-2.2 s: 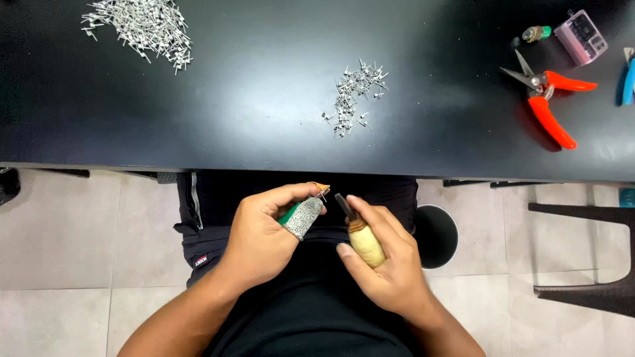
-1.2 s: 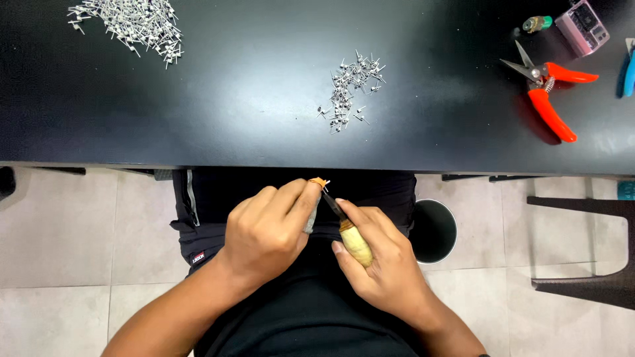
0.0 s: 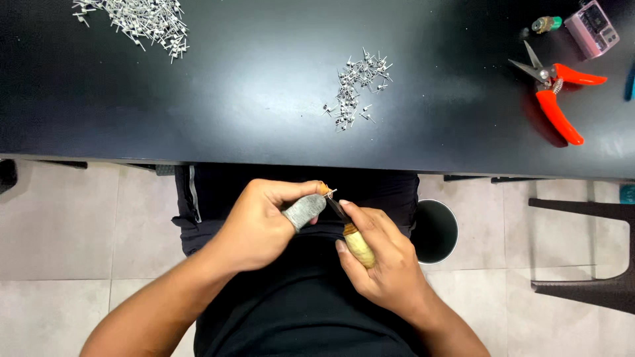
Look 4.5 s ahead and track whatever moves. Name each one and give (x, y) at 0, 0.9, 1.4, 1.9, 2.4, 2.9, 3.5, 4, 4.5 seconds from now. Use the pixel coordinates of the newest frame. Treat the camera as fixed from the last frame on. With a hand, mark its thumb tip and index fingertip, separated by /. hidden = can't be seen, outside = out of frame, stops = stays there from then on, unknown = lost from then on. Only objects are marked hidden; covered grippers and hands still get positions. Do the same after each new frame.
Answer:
pliers with padded yellow handle: (357, 243) (360, 241) (366, 239) (359, 241) (365, 240) (389, 272) (378, 261) (369, 245) (353, 243)
green-handled pin tool: hidden (288, 209) (298, 218) (308, 227) hidden hidden hidden (299, 217) (286, 201)
small metal pin with wire: (330, 192) (324, 189) (329, 192) (323, 198) (319, 236) (313, 300) (309, 294) (327, 199) (328, 188)
left hand: (326, 203)/(337, 196) (315, 208)/(328, 190) (303, 205)/(325, 199) (316, 206)/(322, 203) (309, 215)/(317, 199) (301, 301)/(296, 306) (297, 301)/(299, 297) (299, 203)/(317, 211) (319, 205)/(335, 184)
right hand: (341, 241)/(344, 203) (345, 247)/(344, 205) (345, 245)/(346, 201) (344, 246)/(338, 207) (357, 239)/(347, 204) (380, 278)/(351, 273) (368, 270)/(344, 264) (348, 253)/(349, 204) (334, 250)/(337, 202)

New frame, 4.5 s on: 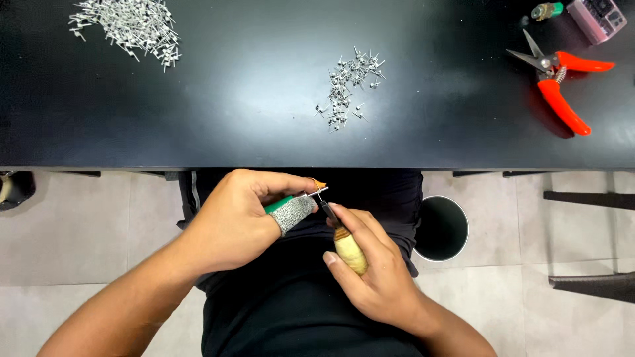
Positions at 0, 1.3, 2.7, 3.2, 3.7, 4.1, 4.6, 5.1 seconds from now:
pliers with padded yellow handle: (347, 246) (348, 251) (360, 246) (359, 247) (352, 245) (359, 244) (376, 275) (364, 278)
green-handled pin tool: (279, 205) (287, 213) (290, 225) hidden hidden hidden hidden hidden
small metal pin with wire: (320, 191) (324, 197) (321, 195) (322, 201) (317, 229) (313, 257) (306, 301) (303, 298)
left hand: (311, 209)/(327, 188) (311, 209)/(320, 191) (312, 212)/(310, 199) (303, 214)/(314, 203) (314, 209)/(315, 207) (306, 220)/(307, 208) (292, 308)/(300, 288) (291, 299)/(289, 300)
right hand: (329, 253)/(330, 205) (330, 256)/(333, 209) (341, 253)/(341, 204) (342, 253)/(338, 207) (342, 250)/(330, 211) (357, 243)/(340, 210) (377, 285)/(340, 272) (358, 274)/(332, 272)

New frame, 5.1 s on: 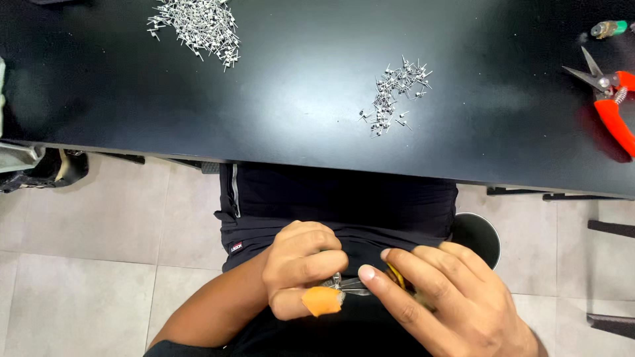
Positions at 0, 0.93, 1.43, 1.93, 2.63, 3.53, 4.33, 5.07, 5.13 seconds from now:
pliers with padded yellow handle: (402, 281) (427, 259) (503, 193) (416, 114) (445, 208) (388, 240) stops
green-handled pin tool: hidden hidden (230, 137) (193, 105) hidden (322, 207) hidden hidden hidden
small metal pin with wire: hidden hidden hidden hidden (392, 210) (358, 186) (360, 186) (359, 191) (358, 191)
left hand: (330, 291)/(328, 292) (317, 285)/(317, 289) (244, 121)/(244, 90) (223, 92)/(196, 55) (363, 215)/(385, 207) (353, 205)/(360, 180) (341, 204)/(359, 187) (346, 202)/(359, 187) (350, 207)/(362, 190)
right hand: (395, 276)/(371, 270) (411, 283)/(384, 257) (456, 188)/(503, 142) (414, 128)/(412, 110) (402, 207)/(420, 192) (367, 242)/(372, 201) stops

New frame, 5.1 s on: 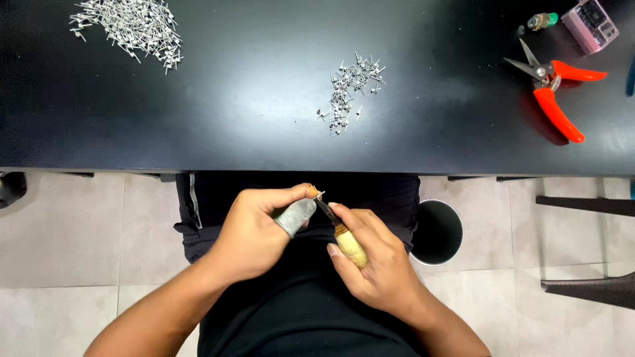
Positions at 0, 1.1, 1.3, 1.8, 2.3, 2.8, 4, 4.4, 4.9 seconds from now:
pliers with padded yellow handle: (348, 243) (358, 240) (355, 241) (351, 246) (351, 241) (405, 254) (474, 112) stops
green-handled pin tool: hidden (287, 218) (290, 223) (298, 235) (288, 222) hidden (310, 198) (317, 202) (320, 212)
red-handled snips: (551, 83) (551, 83) (551, 83) (551, 83) (551, 83) (551, 83) (551, 83) (592, 85) (368, 203)
small metal pin with wire: (319, 195) (317, 192) (316, 197) (311, 205) (314, 225) (317, 256) hidden hidden (323, 169)
left hand: (312, 212)/(322, 193) (305, 209)/(308, 192) (298, 211)/(312, 204) (307, 210)/(311, 208) (311, 203)/(308, 196) (312, 266)/(303, 254) (308, 181)/(310, 154) (311, 158)/(319, 151) (317, 171)/(324, 172)
right hand: (334, 248)/(334, 206) (340, 247)/(337, 205) (337, 250)/(332, 208) (335, 252)/(327, 213) (343, 235)/(336, 200) (386, 244)/(368, 243) (472, 117)/(480, 76) (577, 73)/(593, 34) (356, 226)/(369, 166)

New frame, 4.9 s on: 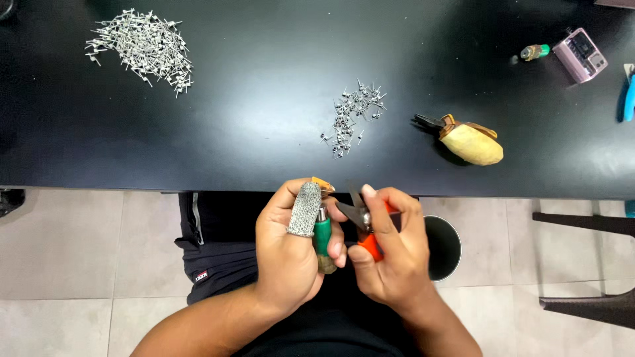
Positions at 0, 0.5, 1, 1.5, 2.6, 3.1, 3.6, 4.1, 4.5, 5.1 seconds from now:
pliers with padded yellow handle: (465, 141) (465, 141) (465, 141) (465, 141) (388, 138) (373, 142) (422, 206) (376, 232) (351, 263) (351, 259)
green-handled pin tool: (322, 235) (326, 238) (327, 235) (172, 142) (294, 233) (310, 238) (300, 237) (290, 235) (282, 235) hidden
red-handled snips: (370, 228) (360, 234) (360, 232) (554, 133) (544, 126) stops
small metal pin with wire: hidden hidden hidden hidden hidden hidden hidden (336, 219) (318, 210) (324, 205)
left hand: (320, 195)/(328, 196) (335, 209)/(334, 204) (329, 197)/(332, 199) (202, 115)/(199, 109) (322, 233)/(328, 206) (333, 238)/(345, 212) (311, 239)/(345, 228) (323, 232)/(334, 215) (313, 232)/(320, 206) (299, 221)/(317, 205)
right hand: (358, 250)/(371, 191) (349, 250)/(361, 199) (355, 249)/(362, 200) (547, 143)/(566, 112) (372, 137)/(371, 131) (361, 141)/(359, 131) (377, 209)/(398, 186) (347, 239)/(364, 198) (330, 267)/(334, 224) (335, 261)/(338, 221)

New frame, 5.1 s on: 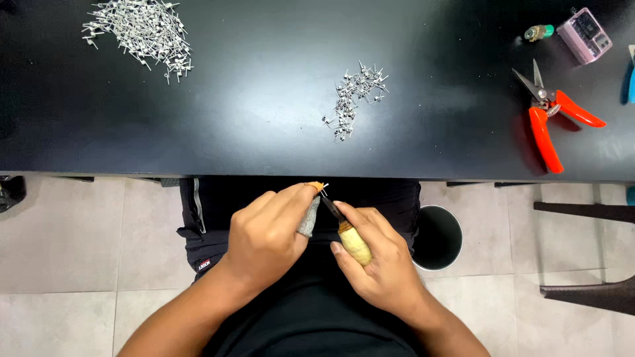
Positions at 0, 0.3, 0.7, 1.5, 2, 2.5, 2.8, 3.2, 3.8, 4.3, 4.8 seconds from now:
pliers with padded yellow handle: (352, 241) (353, 243) (350, 243) (352, 247) (350, 249) (352, 255) (350, 252) (350, 266) (379, 135) (326, 110) (360, 131)
green-handled pin tool: hidden hidden hidden (285, 213) (285, 214) (282, 212) (288, 217) (282, 214) (145, 111) (153, 117) (156, 119)
small metal pin with wire: (324, 187) (321, 196) (321, 197) (323, 196) (323, 199) (321, 198) (326, 203) (321, 202) hidden hidden hidden
left hand: (299, 204)/(317, 187) (315, 206)/(326, 201) (316, 211)/(328, 202) (307, 213)/(326, 196) (303, 217)/(323, 195) (297, 217)/(323, 194) (303, 219)/(326, 198) (294, 218)/(320, 196) (167, 101)/(162, 59) (175, 101)/(172, 70) (177, 105)/(174, 75)
right hand: (336, 244)/(338, 204) (337, 244)/(339, 206) (334, 243)/(336, 207) (334, 251)/(337, 211) (332, 254)/(335, 212) (334, 258)/(337, 216) (333, 257)/(335, 214) (333, 276)/(330, 231) (369, 140)/(363, 126) (319, 109)/(321, 101) (356, 137)/(342, 123)

